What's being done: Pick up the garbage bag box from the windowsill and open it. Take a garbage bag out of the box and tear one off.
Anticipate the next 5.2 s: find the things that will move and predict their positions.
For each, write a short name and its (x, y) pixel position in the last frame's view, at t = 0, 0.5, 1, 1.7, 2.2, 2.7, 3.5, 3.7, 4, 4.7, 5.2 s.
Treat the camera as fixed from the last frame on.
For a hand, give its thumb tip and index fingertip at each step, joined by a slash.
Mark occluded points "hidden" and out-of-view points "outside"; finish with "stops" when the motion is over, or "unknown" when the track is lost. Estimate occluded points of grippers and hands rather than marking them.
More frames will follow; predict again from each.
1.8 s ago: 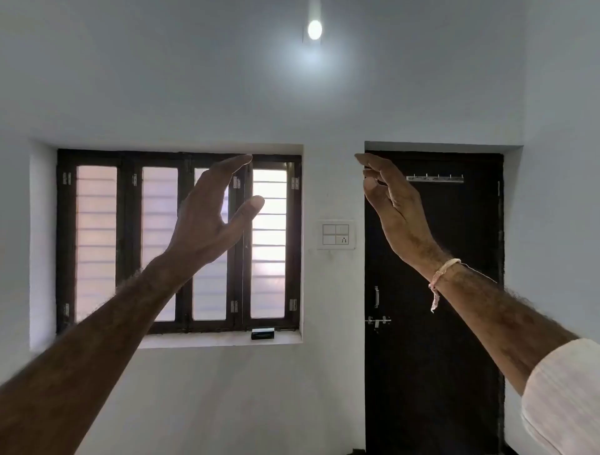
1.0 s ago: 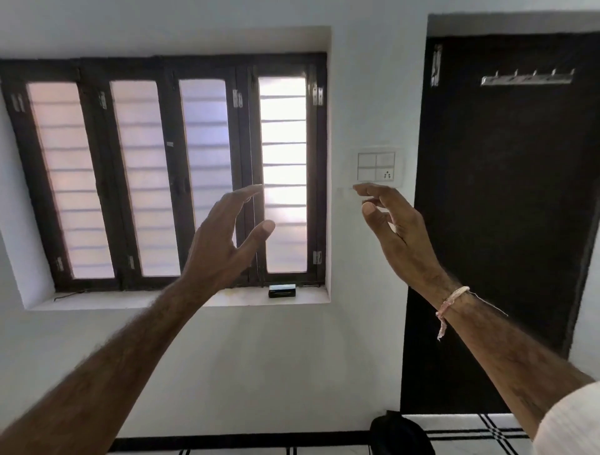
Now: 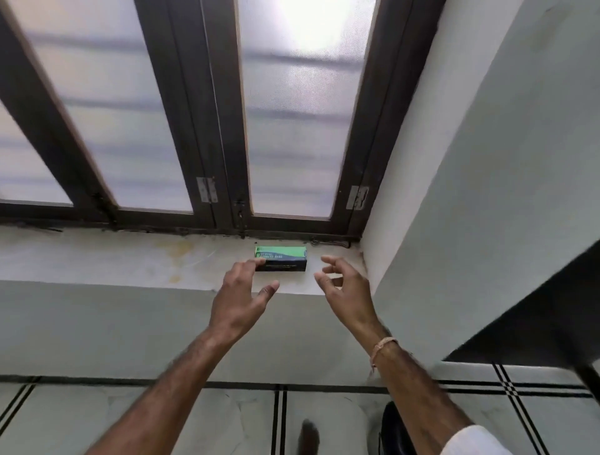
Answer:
green and black garbage bag box: (280, 258) (283, 256) (278, 247) (275, 243) (273, 242) (283, 238) (283, 239) (278, 247) (271, 241) stops
roll of green garbage bags: hidden hidden hidden hidden hidden hidden (317, 250) (325, 248) (314, 230) (291, 252) (291, 255)
left hand: (278, 280)/(263, 255) (282, 264)/(276, 244) (276, 250)/(272, 238) (273, 251)/(270, 236) (270, 251)/(268, 235) (281, 248)/(281, 226) (281, 248)/(279, 234) (279, 255)/(274, 243) (304, 218)/(298, 226) (293, 229)/(306, 242) (290, 228)/(304, 241)
right hand: (317, 271)/(322, 255) (301, 257)/(303, 247) (307, 250)/(311, 251) (299, 250)/(300, 239) (298, 251)/(300, 237) (298, 249)/(301, 238) (311, 247)/(312, 242) (328, 250)/(331, 240) (317, 237)/(317, 233) (324, 242)/(324, 236) (317, 236)/(314, 243)

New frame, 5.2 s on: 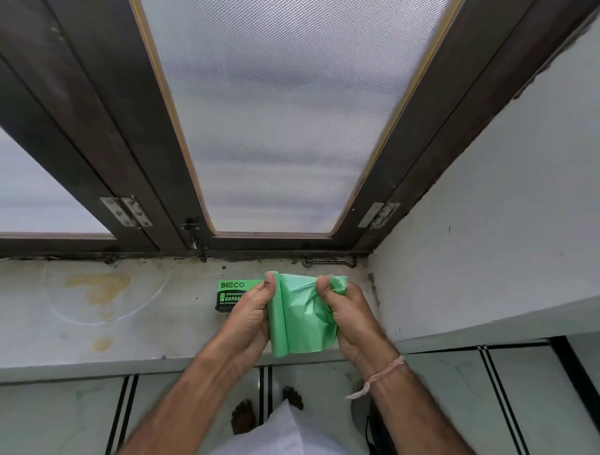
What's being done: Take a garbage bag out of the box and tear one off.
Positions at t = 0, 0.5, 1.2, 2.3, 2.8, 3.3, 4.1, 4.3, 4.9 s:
roll of green garbage bags: (277, 314) (270, 308) (274, 312) (277, 316) (268, 313) (276, 318) (276, 324) (278, 323) (283, 333)
left hand: (275, 272)/(296, 283) (273, 268)/(294, 279) (273, 271)/(296, 283) (277, 276)/(301, 288) (273, 278)/(291, 284) (268, 281)/(290, 286) (273, 279)/(293, 288) (272, 283)/(292, 290) (290, 291)/(299, 295)
right hand: (315, 276)/(311, 285) (308, 274)/(306, 282) (312, 281)/(307, 280) (313, 283)/(308, 285) (308, 286)/(309, 286) (306, 284)/(306, 289) (302, 289)/(303, 294) (309, 288)/(307, 290) (299, 294)/(301, 292)

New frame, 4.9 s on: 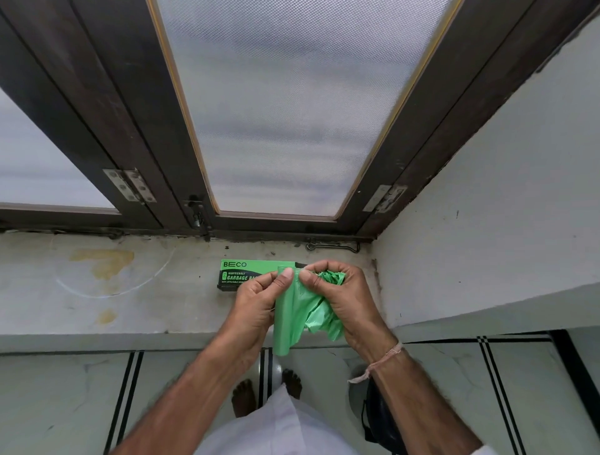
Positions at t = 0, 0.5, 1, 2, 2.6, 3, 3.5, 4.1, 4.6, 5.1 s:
roll of green garbage bags: (283, 312) (289, 312) (296, 311) (287, 295) (283, 297) (290, 294) (277, 278) (264, 275) (280, 274) (328, 275)
single green garbage bag: (318, 305) (312, 308) (316, 309) (315, 307) (318, 312) (321, 307) (321, 303) (325, 307) (325, 324) (360, 322)
left hand: (292, 271)/(301, 276) (297, 272)/(303, 274) (297, 270)/(306, 274) (282, 259)/(293, 263) (288, 268)/(293, 267) (285, 262)/(295, 265) (271, 246)/(280, 249) (254, 245)/(264, 248) (265, 250)/(272, 251) (265, 295)/(253, 258)
right hand: (301, 275)/(303, 273) (299, 272)/(302, 273) (305, 268)/(309, 274) (306, 265)/(302, 270) (296, 284)/(297, 281) (304, 275)/(305, 273) (311, 264)/(305, 267) (308, 277)/(305, 278) (291, 292)/(291, 271) (342, 279)/(344, 274)

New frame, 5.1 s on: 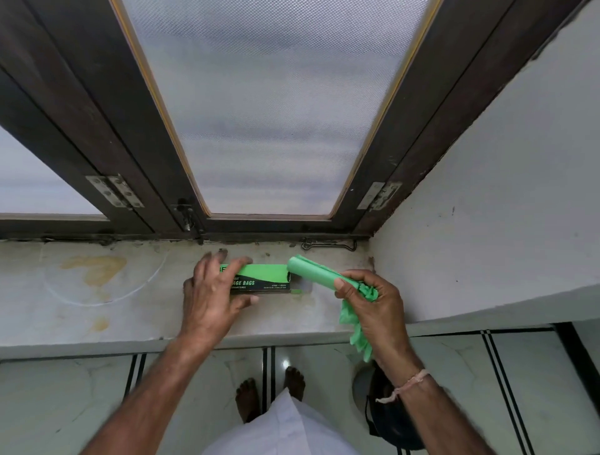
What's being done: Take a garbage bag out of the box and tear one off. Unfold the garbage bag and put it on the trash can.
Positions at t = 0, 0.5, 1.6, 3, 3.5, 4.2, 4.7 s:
green and black garbage bag box: (254, 279) (277, 280) (263, 281) (247, 287) stops
single green garbage bag: (356, 324) (339, 321) (327, 322) (310, 331) (347, 401) outside outside
left hand: (260, 298)/(247, 260) (279, 301)/(272, 259) (265, 305)/(251, 267) (325, 315)/(307, 310) (306, 348)/(297, 344) outside outside
right hand: (337, 280)/(340, 274) (313, 282)/(310, 270) (317, 286)/(325, 251) (324, 279)/(303, 287) (362, 387)/(356, 371) outside outside

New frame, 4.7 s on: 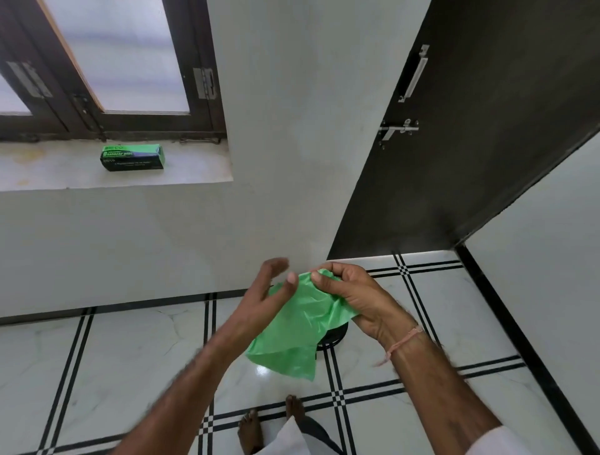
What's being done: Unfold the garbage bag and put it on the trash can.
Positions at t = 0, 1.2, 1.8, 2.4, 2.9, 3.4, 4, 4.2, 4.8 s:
single green garbage bag: (300, 324) (356, 313) (342, 301) (375, 311) (365, 320) (355, 314) (357, 314) (356, 297) (356, 321)
left hand: (296, 274)/(294, 266) (357, 293)/(372, 299) (346, 277)/(347, 277) (355, 282)/(352, 288) (315, 269)/(321, 271) (325, 266)/(327, 263) (348, 260)/(345, 267) (325, 259)/(334, 267) (360, 281)/(352, 276)
right hand: (310, 278)/(310, 276) (380, 264)/(366, 247) (354, 275)/(356, 281) (351, 276)/(366, 280) (358, 260)/(357, 263) (359, 258)/(351, 258) (353, 259)/(346, 262) (365, 249)/(344, 255) (360, 243)/(358, 255)

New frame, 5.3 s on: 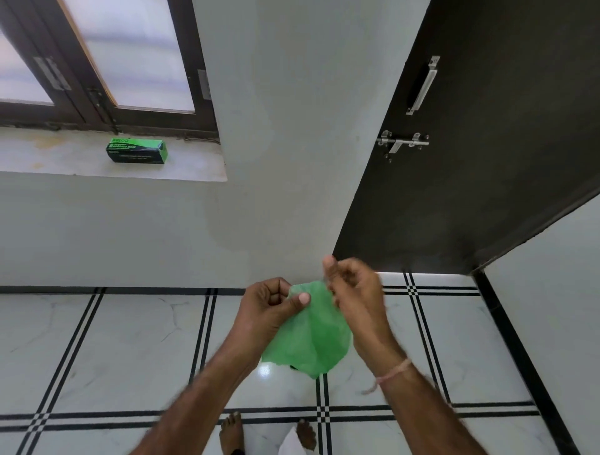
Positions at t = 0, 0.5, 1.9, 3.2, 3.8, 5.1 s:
single green garbage bag: (309, 330) (301, 341) (307, 296) (283, 305) (275, 283) (276, 289)
left hand: (309, 295)/(296, 306) (318, 305)/(307, 316) (280, 288)/(281, 296) (209, 277)/(229, 288) (254, 264)/(263, 278) (229, 255)/(244, 259)
right hand: (326, 258)/(328, 275) (307, 290)/(300, 302) (353, 262)/(343, 274) (355, 260)/(330, 271) (289, 294)/(285, 300) (338, 273)/(327, 276)

